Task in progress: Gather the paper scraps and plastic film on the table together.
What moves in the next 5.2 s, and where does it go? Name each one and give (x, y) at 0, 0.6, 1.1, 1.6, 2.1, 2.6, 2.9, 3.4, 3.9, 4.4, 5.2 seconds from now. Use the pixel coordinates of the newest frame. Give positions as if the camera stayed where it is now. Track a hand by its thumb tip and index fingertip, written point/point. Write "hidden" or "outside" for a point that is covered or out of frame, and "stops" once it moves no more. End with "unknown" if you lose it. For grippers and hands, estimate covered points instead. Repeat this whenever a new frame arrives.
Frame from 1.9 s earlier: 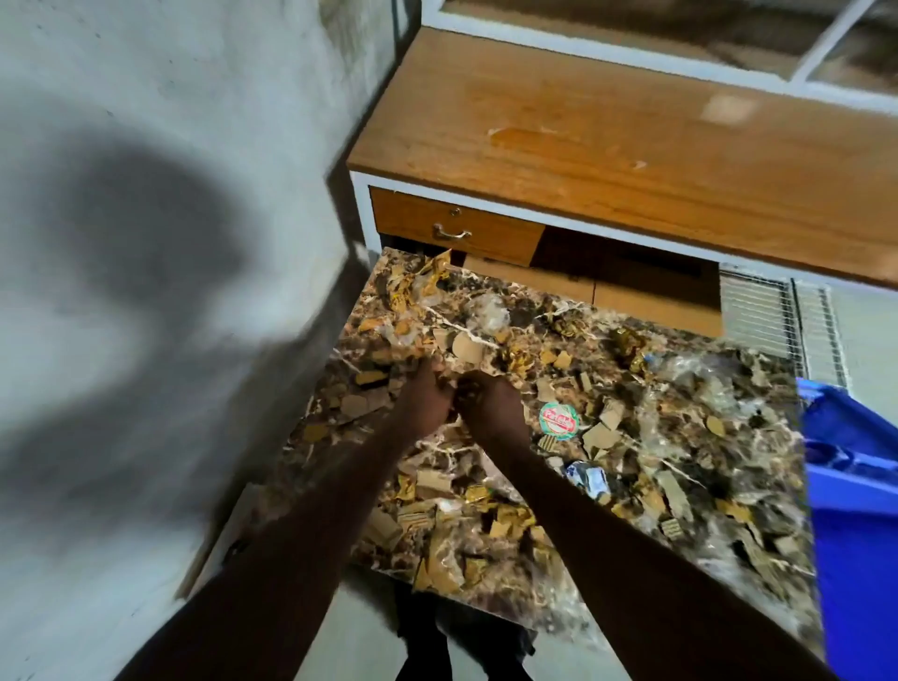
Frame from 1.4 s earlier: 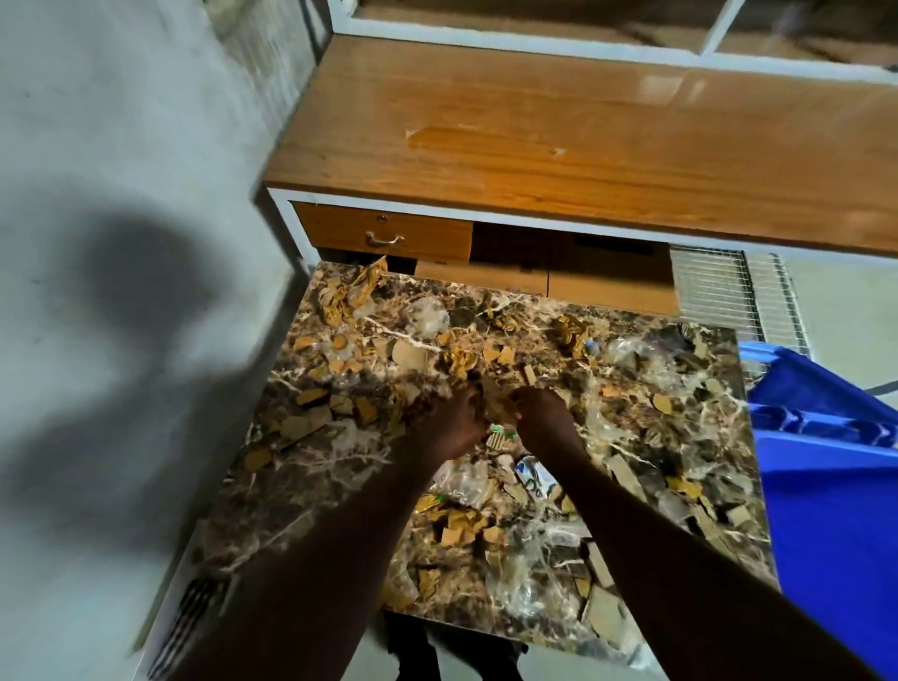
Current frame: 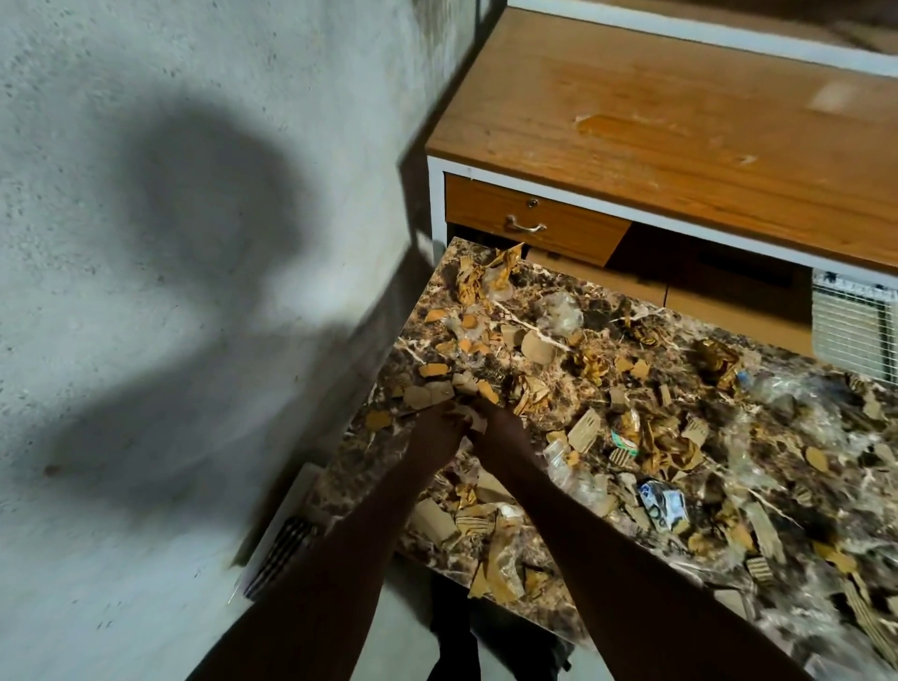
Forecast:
handful of tan cardboard scraps: hidden (531, 378) (659, 419) (660, 439) hidden hidden hidden hidden hidden hidden hidden
handful of orange paper scraps: (456, 330) (456, 330) (456, 330) (456, 330) (456, 330) (456, 330) (462, 331) (460, 328) (510, 347) (653, 411) (653, 454)

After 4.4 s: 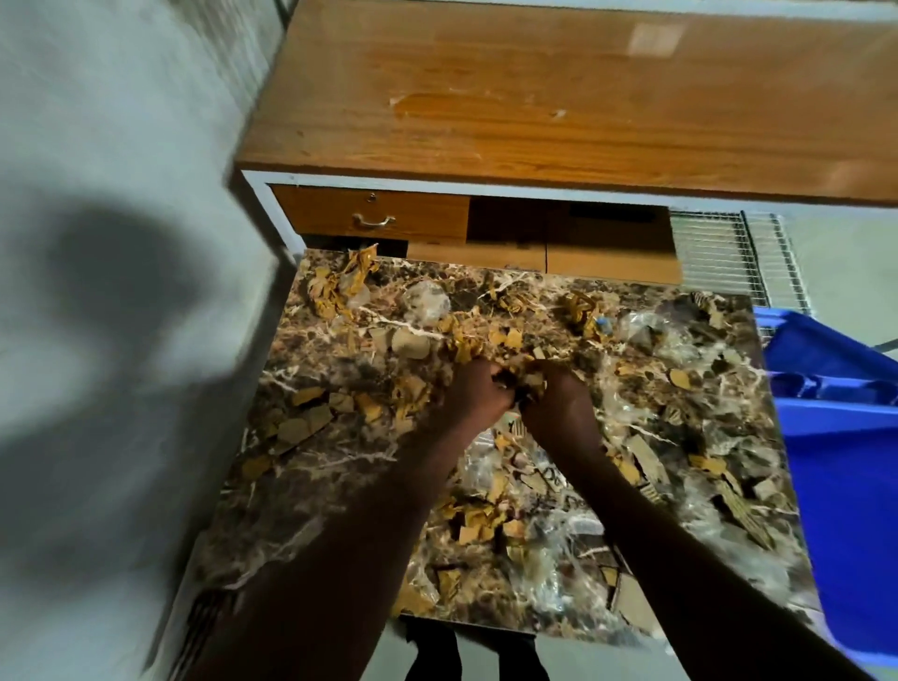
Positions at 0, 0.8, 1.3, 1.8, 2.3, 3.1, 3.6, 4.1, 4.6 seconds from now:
handful of orange paper scraps: (516, 379) (531, 421) (450, 416) hidden hidden hidden hidden hidden hidden
bunch of brown paper and cardboard scraps: (470, 522) (470, 522) (470, 522) (402, 502) (419, 493) (464, 480) (462, 480) (531, 397) (528, 407)
left hand: (517, 387)/(512, 385) (521, 438)/(535, 380) (448, 434)/(439, 389) (364, 503)/(364, 471) (398, 523)/(395, 490) (453, 514)/(445, 493) (464, 500)/(458, 489) (514, 418)/(522, 369) (529, 420)/(532, 394)
right hand: (525, 393)/(525, 372) (536, 435)/(526, 424) (472, 437)/(461, 393) (386, 556)/(391, 492) (399, 540)/(405, 493) (465, 508)/(465, 499) (458, 502)/(453, 495) (552, 414)/(542, 407) (547, 428)/(537, 406)

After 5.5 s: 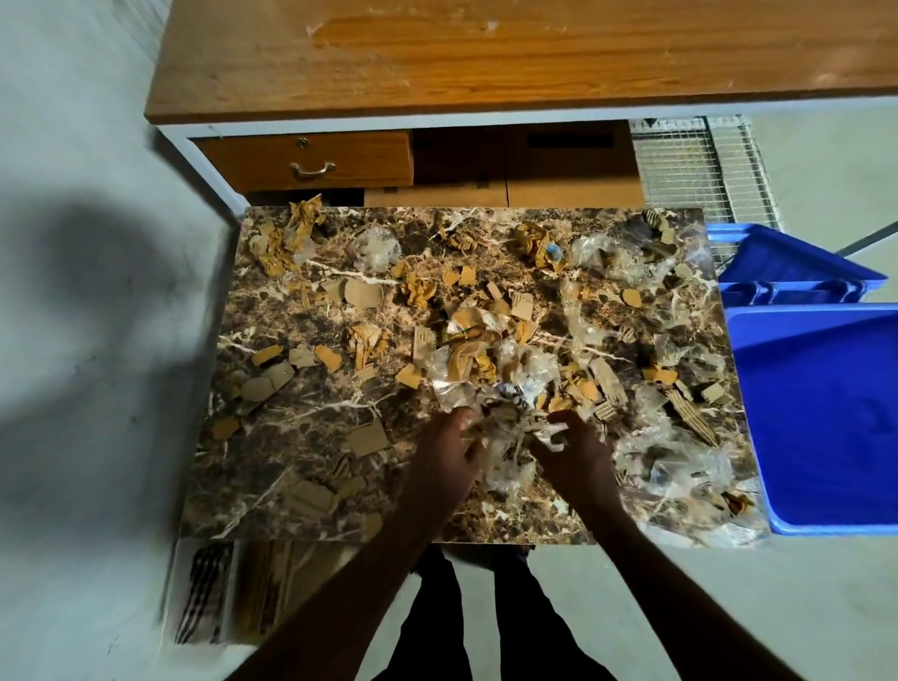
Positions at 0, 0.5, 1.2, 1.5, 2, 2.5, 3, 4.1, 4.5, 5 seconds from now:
crumpled clear plastic film: (505, 447) (521, 443) (495, 354) (492, 356) (510, 360) (488, 354) (488, 354) (488, 354) hidden hidden
wad of clear plastic film: (666, 452) (666, 452) (666, 452) (666, 452) (666, 452) (658, 451) (662, 463) (651, 413) (549, 339) (489, 314)
left hand: (487, 437)/(476, 413) (505, 447)/(507, 420) (482, 363)/(485, 331) (475, 368)/(484, 343) (491, 367)/(495, 318) (645, 428)/(664, 377) (657, 472)/(681, 431) (649, 407)/(639, 375) (542, 349)/(561, 313) (472, 312)/(464, 286)
right hand: (529, 442)/(550, 417) (500, 460)/(523, 431) (485, 376)/(504, 322) (492, 384)/(501, 337) (527, 367)/(549, 320) (718, 451)/(747, 417) (670, 498)/(721, 457) (658, 421)/(694, 407) (573, 361)/(595, 322) (528, 330)/(523, 289)

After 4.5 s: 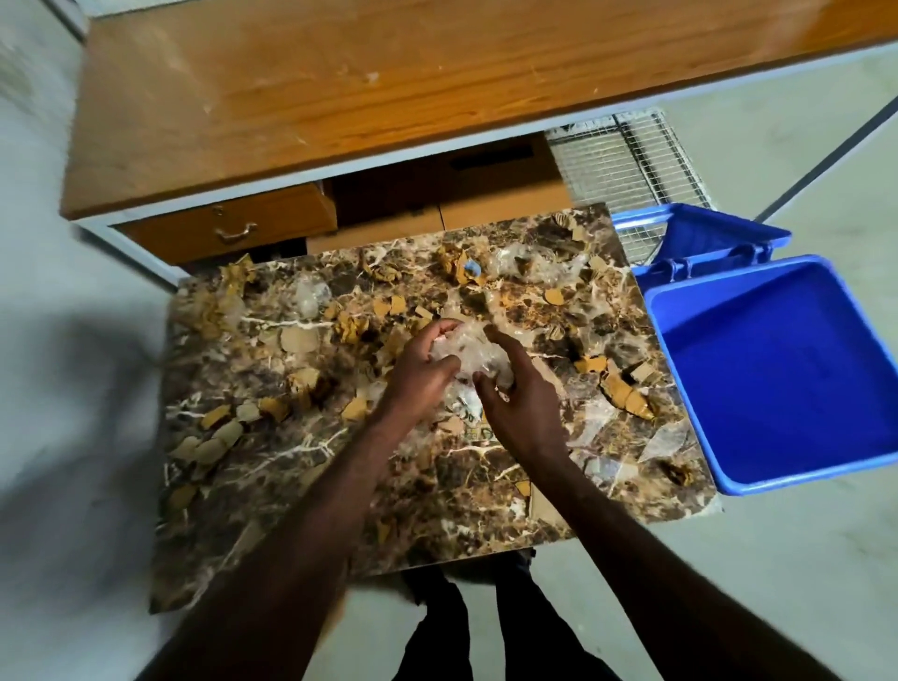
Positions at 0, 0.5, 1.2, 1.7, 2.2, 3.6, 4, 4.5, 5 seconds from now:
wad of clear plastic film: (470, 352) (415, 339) (418, 348) (427, 351) (435, 352) (444, 357) stops
left hand: (456, 364)/(466, 327) (389, 341)/(380, 318) (406, 359)/(376, 333) (424, 387)/(401, 352) (417, 360)/(387, 303) (603, 365)/(610, 322) (584, 330)/(590, 309) (419, 339)/(430, 321) (413, 362)/(417, 352)
right hand: (478, 371)/(493, 331) (444, 348)/(432, 311) (414, 385)/(423, 347) (421, 401)/(422, 355) (425, 376)/(439, 344) (630, 361)/(620, 343) (605, 329)/(604, 317) (453, 335)/(440, 333) (486, 316)/(499, 296)

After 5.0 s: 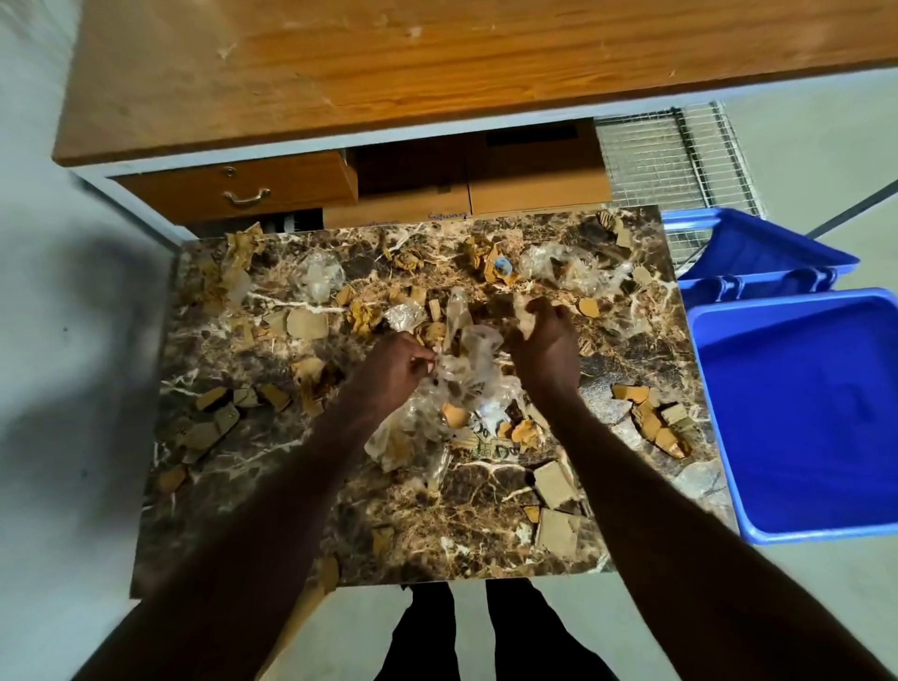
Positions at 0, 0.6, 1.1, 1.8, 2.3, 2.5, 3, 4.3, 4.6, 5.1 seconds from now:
strip of clear plastic film: (523, 317) (471, 300) (412, 363) (413, 377) hidden hidden hidden hidden hidden hidden
crumpled tan paper scrap: (309, 375) (309, 375) (309, 375) (309, 375) (309, 375) (309, 376) (314, 363) (430, 351) (401, 326) hidden
left hand: (428, 367)/(433, 355) (404, 339)/(407, 312) (414, 378)/(392, 325) (410, 397)/(412, 355) (307, 379)/(305, 360) (291, 386)/(287, 375) (296, 371)/(294, 340) (278, 345)/(276, 316) (254, 336)/(253, 308) (187, 304)/(174, 281)
right hand: (515, 326)/(531, 305) (478, 303)/(487, 294) (419, 363)/(418, 341) (429, 361)/(415, 353) (373, 348)/(359, 346) (327, 371)/(305, 352) (297, 357)/(305, 353) (391, 385)/(407, 327) (355, 343)/(374, 301) (226, 292)/(222, 261)

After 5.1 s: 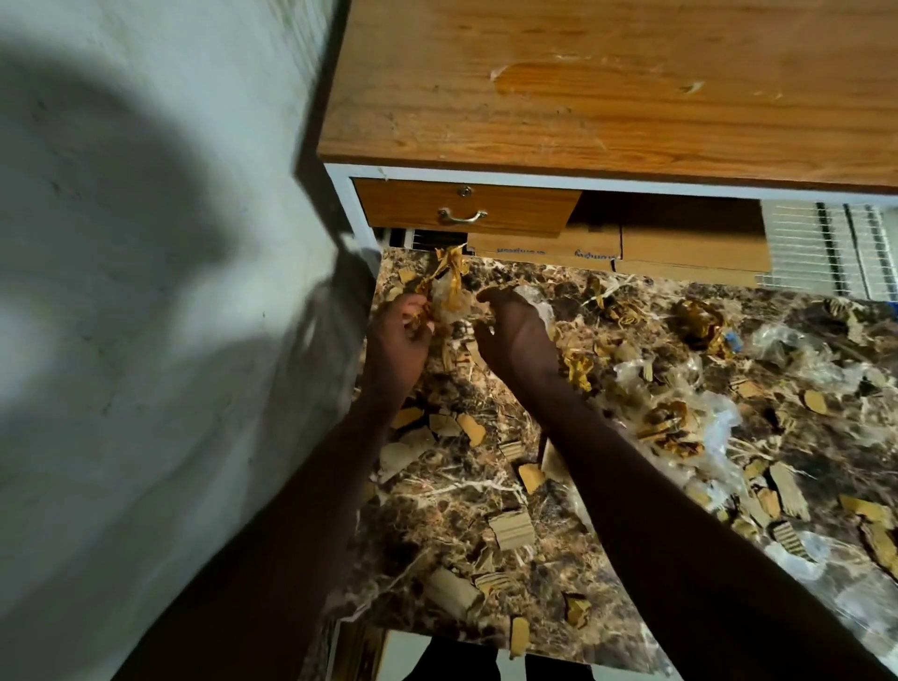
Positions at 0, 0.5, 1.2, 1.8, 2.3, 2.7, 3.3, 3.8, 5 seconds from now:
crumpled ball of clear plastic film: (535, 306) (535, 306) (535, 306) (535, 306) (535, 306) (535, 306) (535, 306) (534, 310) (548, 321)
large crumpled bunch of yellow-brown paper: (441, 288) (443, 279) (620, 323) (688, 443) (684, 429) (684, 418) (654, 447) stops
small crumpled brown paper scrap: (622, 312) (622, 312) (622, 312) (622, 312) (622, 312) (622, 312) (622, 312) (615, 306) (601, 314)
left hand: (428, 327)/(420, 301) (439, 313)/(433, 287) (619, 385)/(598, 305) (656, 485)/(699, 417) (683, 461)/(678, 406) (671, 454)/(647, 400) (650, 388)/(630, 344) (549, 330)/(537, 277) (569, 325)/(551, 299)
right hand: (481, 326)/(479, 291) (434, 298)/(440, 297) (640, 359)/(655, 304) (731, 500)/(752, 427) (680, 453)/(701, 414) (671, 461)/(693, 421) (692, 392)/(717, 355) (634, 324)/(624, 288) (611, 332)/(602, 308)

